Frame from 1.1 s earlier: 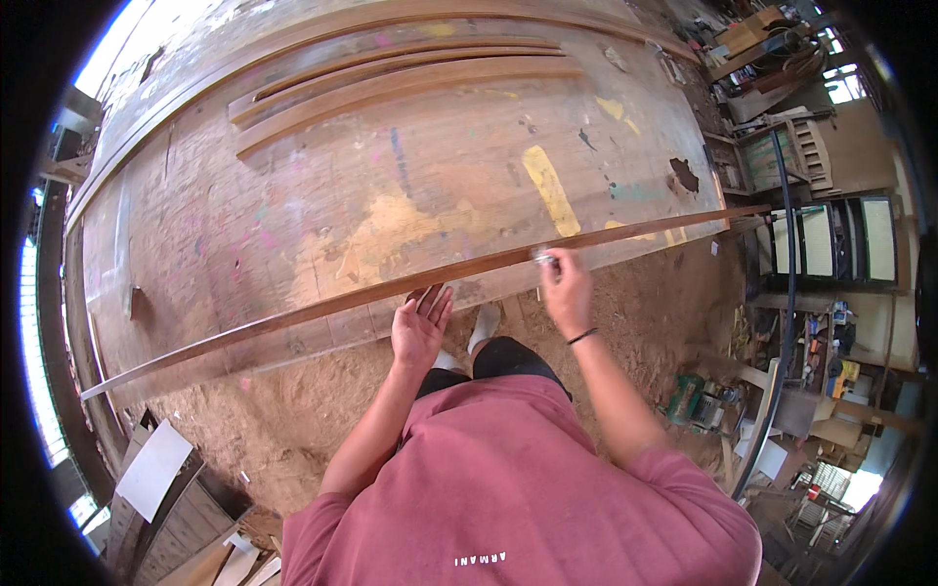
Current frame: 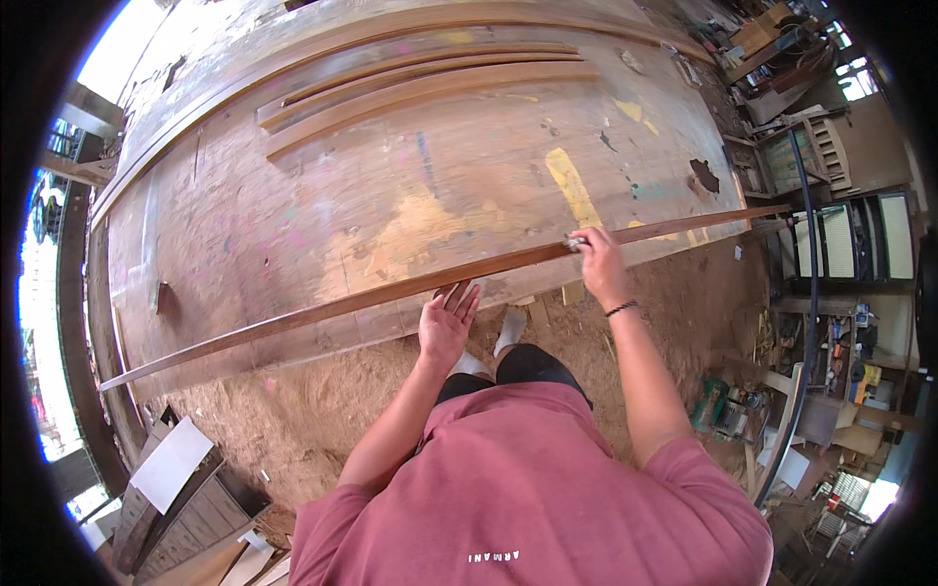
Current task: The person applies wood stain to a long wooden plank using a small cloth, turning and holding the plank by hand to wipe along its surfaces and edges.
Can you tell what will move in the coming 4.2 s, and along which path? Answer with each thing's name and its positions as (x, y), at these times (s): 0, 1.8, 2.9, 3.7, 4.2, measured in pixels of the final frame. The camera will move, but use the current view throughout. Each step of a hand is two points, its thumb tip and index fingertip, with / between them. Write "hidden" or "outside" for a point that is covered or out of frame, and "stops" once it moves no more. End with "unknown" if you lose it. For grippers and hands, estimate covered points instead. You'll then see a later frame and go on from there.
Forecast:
long grooved wooden plank: (469, 271) (503, 270) (504, 275) (519, 276) (527, 273)
small white staining cloth: (576, 243) (675, 194) (681, 194) (713, 184) (712, 185)
left hand: (440, 297)/(455, 278) (390, 306)/(395, 295) (393, 312)/(380, 295) (401, 316)/(396, 305) (406, 318)/(398, 306)
right hand: (585, 244)/(578, 236) (673, 195)/(673, 191) (683, 198)/(684, 192) (710, 186)/(713, 183) (711, 186)/(717, 182)

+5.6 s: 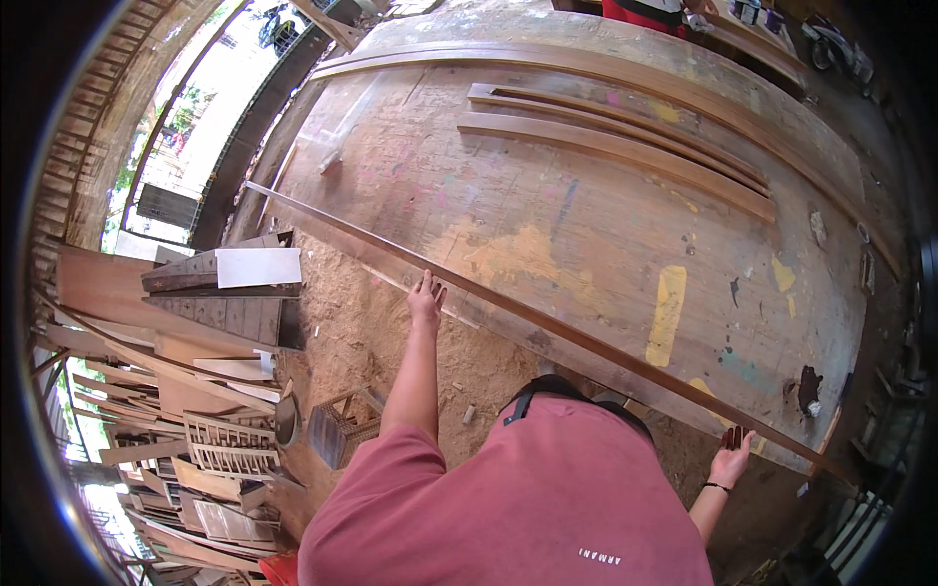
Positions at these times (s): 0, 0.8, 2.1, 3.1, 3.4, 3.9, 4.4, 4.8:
long grooved wooden plank: (545, 324) (548, 325) (586, 353) (623, 409) (624, 412) (611, 402) stops
left hand: (426, 270)/(429, 273) (417, 270)/(427, 270) (404, 268)/(411, 261) (362, 282)/(377, 275) (365, 283)/(383, 277) (363, 279)/(381, 273) (374, 283)/(391, 273) (364, 297)/(384, 283)
right hand: (755, 432)/(745, 426) (759, 435)/(745, 426) (753, 444)/(745, 437) (742, 479)/(735, 464) (740, 482)/(735, 467) (740, 473)/(733, 459) (736, 478)/(733, 461) (750, 467)/(752, 445)

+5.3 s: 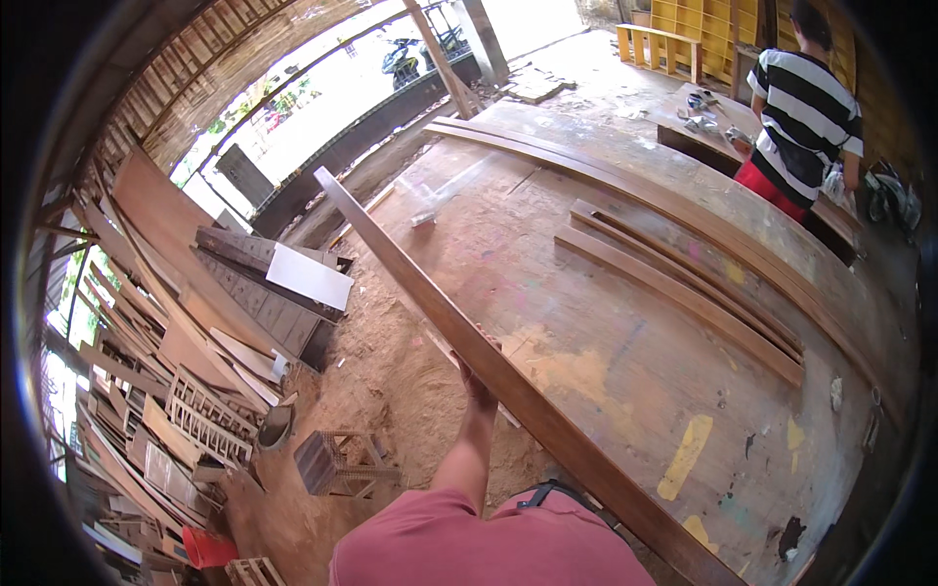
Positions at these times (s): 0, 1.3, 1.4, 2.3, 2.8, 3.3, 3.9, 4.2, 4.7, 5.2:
long grooved wooden plank: (545, 425) (562, 451) (564, 452) (636, 519) (646, 518) (652, 513) (652, 510) (654, 508) (651, 509) (666, 521)
left hand: (450, 354)/(476, 329) (465, 362)/(480, 360) (465, 361)/(478, 361) (470, 344)/(473, 346) (501, 345)/(497, 350) (500, 341)/(495, 344) (495, 330)/(490, 334) (497, 329)/(491, 333) (496, 335)/(483, 348) (454, 373)/(456, 386)
right hand: (745, 573)/(743, 558) outside outside outside (726, 573)/(700, 584) (731, 561)/(706, 571) (735, 553)/(713, 578) (737, 551)/(716, 580) (734, 571)/(708, 583) (779, 560)/(785, 564)

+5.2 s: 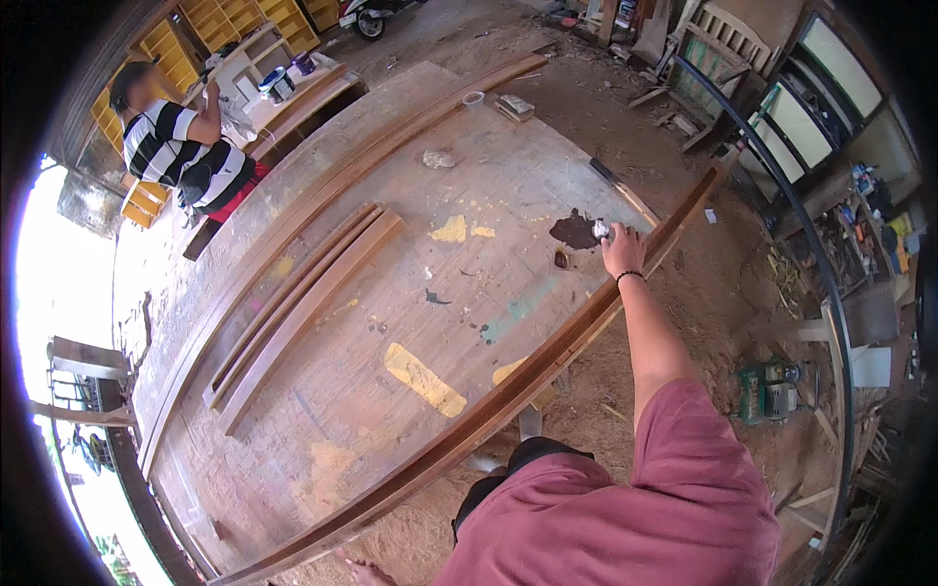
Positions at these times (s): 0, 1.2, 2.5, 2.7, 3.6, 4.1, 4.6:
long grooved wooden plank: (466, 429) (466, 429) (582, 318) (583, 313) (589, 311) stops
small white staining cloth: (601, 230) (624, 234) (719, 165) (711, 173) (723, 166) (723, 163) (717, 159)
left hand: (340, 554)/(356, 553) (525, 527)/(527, 528) (611, 341)/(596, 331) (615, 338)/(594, 327) (624, 329)/(595, 316) stops
right hand: (604, 238)/(614, 228) (631, 237)/(629, 235) (719, 172)/(717, 166) (711, 182)/(709, 175) (722, 174)/(721, 168) (718, 171)/(716, 166) (714, 165)/(712, 160)

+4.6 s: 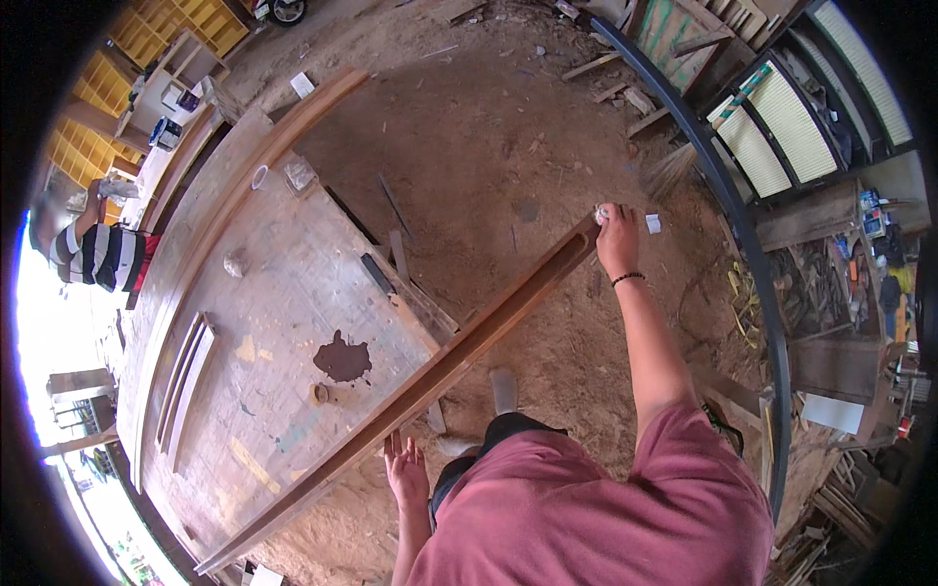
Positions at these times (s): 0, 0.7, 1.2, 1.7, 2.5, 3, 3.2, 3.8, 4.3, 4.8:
long grooved wooden plank: (359, 441) (362, 441) (360, 445) (352, 451) (348, 452) (342, 456) (339, 460) (321, 471) (312, 484) (300, 495)
small white staining cloth: (601, 215) (606, 207) (590, 220) (559, 246) (467, 325) (432, 361) (438, 345) (438, 349) (378, 402) (350, 427)
left hand: (403, 455)/(385, 433) (404, 454)/(386, 432) (404, 453)/(386, 431) (404, 453)/(389, 430) (403, 453)/(389, 428) (400, 454)/(392, 430) (393, 455)/(386, 431) (385, 465)/(385, 444) (372, 478)/(374, 458) (368, 487)/(373, 469)
right hand: (603, 218)/(600, 209) (603, 214)/(601, 205) (591, 224)/(586, 216) (555, 253)/(550, 248) (477, 326)/(472, 321) (434, 364)/(432, 358) (447, 346)/(442, 344) (440, 349)/(438, 344) (384, 405)/(380, 401) (354, 430)/(348, 425)

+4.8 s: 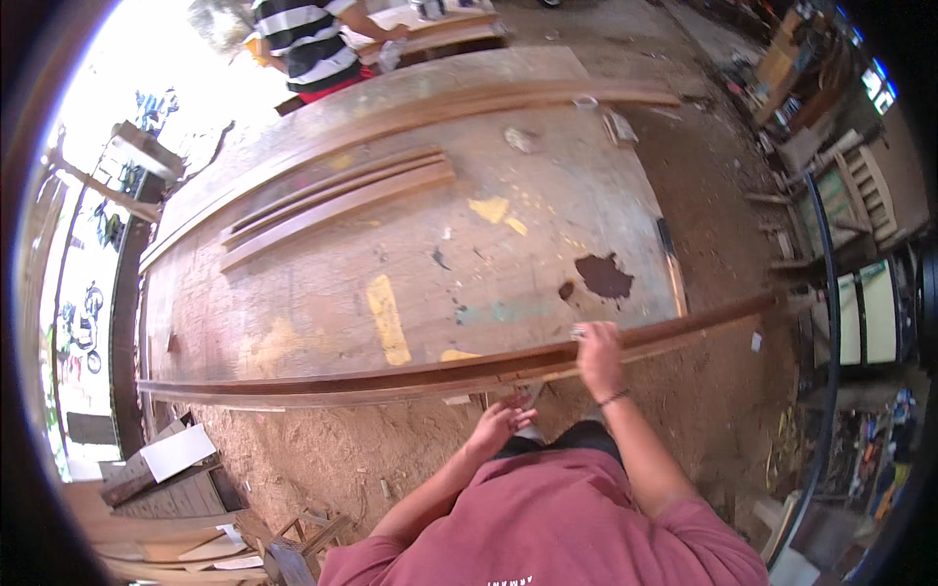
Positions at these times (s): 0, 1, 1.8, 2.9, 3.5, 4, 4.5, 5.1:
long grooved wooden plank: (447, 377) (437, 373) (445, 372) (565, 354) (580, 352) (576, 352) (593, 347) (602, 346)
small white staining cloth: (579, 333) (496, 353) (562, 341) (787, 302) (742, 314) (732, 319) (741, 320) (775, 296)
left hand: (514, 410)/(520, 395) (495, 413)/(501, 396) (503, 413)/(508, 397) (617, 388)/(615, 374) (638, 377)/(632, 365) (638, 379)/(631, 369) (652, 365)/(650, 353) (654, 362)/(649, 348)
right hand: (582, 338)/(578, 330) (499, 355)/(499, 351) (565, 345)/(565, 339) (788, 308)/(790, 301) (744, 320)/(744, 315) (736, 325)/(735, 320) (742, 328)/(744, 319) (775, 300)/(778, 294)

